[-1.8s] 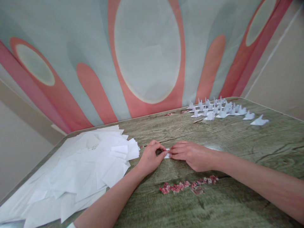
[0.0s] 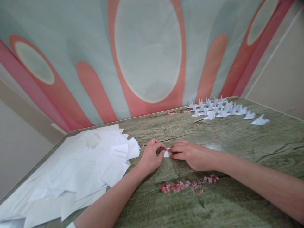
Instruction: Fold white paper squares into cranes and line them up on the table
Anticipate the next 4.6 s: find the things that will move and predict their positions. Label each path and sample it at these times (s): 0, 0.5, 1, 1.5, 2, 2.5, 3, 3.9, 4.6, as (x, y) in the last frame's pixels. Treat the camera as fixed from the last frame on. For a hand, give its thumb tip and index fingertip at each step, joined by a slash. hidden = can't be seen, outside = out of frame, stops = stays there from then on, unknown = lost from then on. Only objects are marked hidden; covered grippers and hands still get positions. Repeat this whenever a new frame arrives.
left hand: (163, 151)/(167, 151) (162, 152)/(166, 151) (160, 161)/(169, 153) (159, 159)/(168, 153) (157, 159)/(167, 152) (167, 154)/(166, 149) (167, 157)/(165, 150) (169, 157)/(169, 151) (170, 156)/(170, 157)
right hand: (181, 160)/(170, 160) (182, 160)/(170, 160) (183, 162)/(168, 158) (182, 163)/(168, 158) (184, 162)/(170, 160) (180, 161)/(171, 161) (180, 158)/(171, 162) (173, 156)/(173, 159) (175, 155)/(174, 157)

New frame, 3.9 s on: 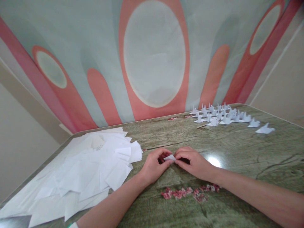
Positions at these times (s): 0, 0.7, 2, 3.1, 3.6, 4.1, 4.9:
left hand: (172, 162)/(171, 156) (173, 161)/(173, 162) (173, 165)/(172, 165) (170, 160)/(173, 159) (171, 164)/(174, 163) stops
right hand: (176, 162)/(176, 164) (178, 160)/(176, 162) (178, 163)/(179, 164) (178, 160)/(179, 162) (178, 159)/(178, 161) (190, 158)/(179, 162) (190, 168)/(177, 166)

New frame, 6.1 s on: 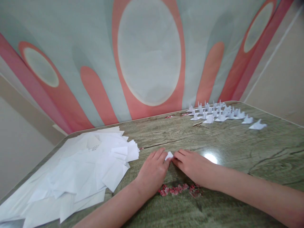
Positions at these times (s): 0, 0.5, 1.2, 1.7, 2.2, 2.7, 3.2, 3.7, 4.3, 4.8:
left hand: (167, 166)/(172, 159) (164, 167)/(168, 160) (164, 166)/(166, 161) (164, 165)/(168, 160) (168, 165)/(170, 158) (167, 161)/(168, 162) (167, 164)/(171, 163) (170, 165)/(170, 163) (168, 164)/(171, 164) (171, 161)/(169, 162)
right hand: (180, 166)/(176, 164) (180, 166)/(177, 166) (184, 162)/(177, 162) (182, 156)/(167, 155) (176, 161)/(174, 163) (173, 163)/(173, 164) (174, 163)/(173, 164) (174, 162)/(175, 163) (174, 159)/(176, 161) (174, 159)/(176, 161)

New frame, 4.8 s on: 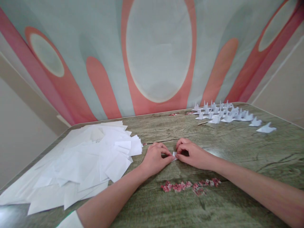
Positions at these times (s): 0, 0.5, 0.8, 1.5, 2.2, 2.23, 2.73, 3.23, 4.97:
left hand: (175, 158)/(173, 158) (175, 159)/(174, 158) (175, 159)/(173, 158) (173, 160)/(174, 159) (178, 177)/(178, 160) (178, 177)/(178, 160) (178, 176)/(178, 162) (178, 176)/(178, 164) (241, 214)/(232, 209)
right hand: (178, 156)/(180, 158) (178, 156)/(180, 158) (177, 156)/(179, 158) (178, 155)/(179, 157) (178, 155)/(178, 154) (178, 154)/(178, 154) (177, 154)/(178, 152) (178, 150)/(179, 149) (175, 157)/(178, 153)

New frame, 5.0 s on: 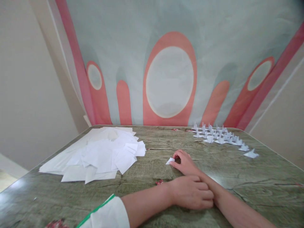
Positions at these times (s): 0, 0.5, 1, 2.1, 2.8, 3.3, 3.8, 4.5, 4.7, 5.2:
left hand: (210, 205)/(207, 205) (185, 170)/(190, 168) (172, 161)/(171, 158) (170, 160)/(170, 159) (171, 160)/(170, 154) (171, 159)/(170, 156) (169, 156)/(168, 155) (169, 157)/(169, 155) (171, 159)/(171, 155) (172, 160)/(171, 160)
right hand: (171, 162)/(174, 159) (174, 159)/(174, 155) (175, 157)/(175, 154) (172, 159)/(173, 157) (172, 159)/(172, 159) (171, 159)/(172, 161) (172, 156)/(173, 162) (172, 156)/(174, 160) (173, 156)/(174, 160) (172, 159)/(173, 159)

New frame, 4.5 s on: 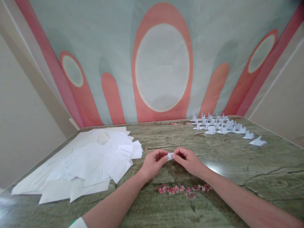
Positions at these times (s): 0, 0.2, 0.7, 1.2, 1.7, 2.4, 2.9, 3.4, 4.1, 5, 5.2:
small folded white paper: (170, 156) (170, 159) (172, 162) (171, 161) (169, 167) (171, 160) (169, 157) stops
left hand: (169, 158)/(169, 155) (171, 161)/(171, 155) (173, 161)/(172, 161) (171, 160)/(169, 160) (170, 159)/(169, 163) (168, 161)/(168, 162) (166, 156)/(169, 153) stops
right hand: (173, 156)/(175, 160) (173, 156)/(175, 160) (173, 160)/(175, 160) (174, 160)/(175, 162) (171, 165)/(175, 168) (174, 156)/(176, 161) (173, 156)/(170, 153) stops

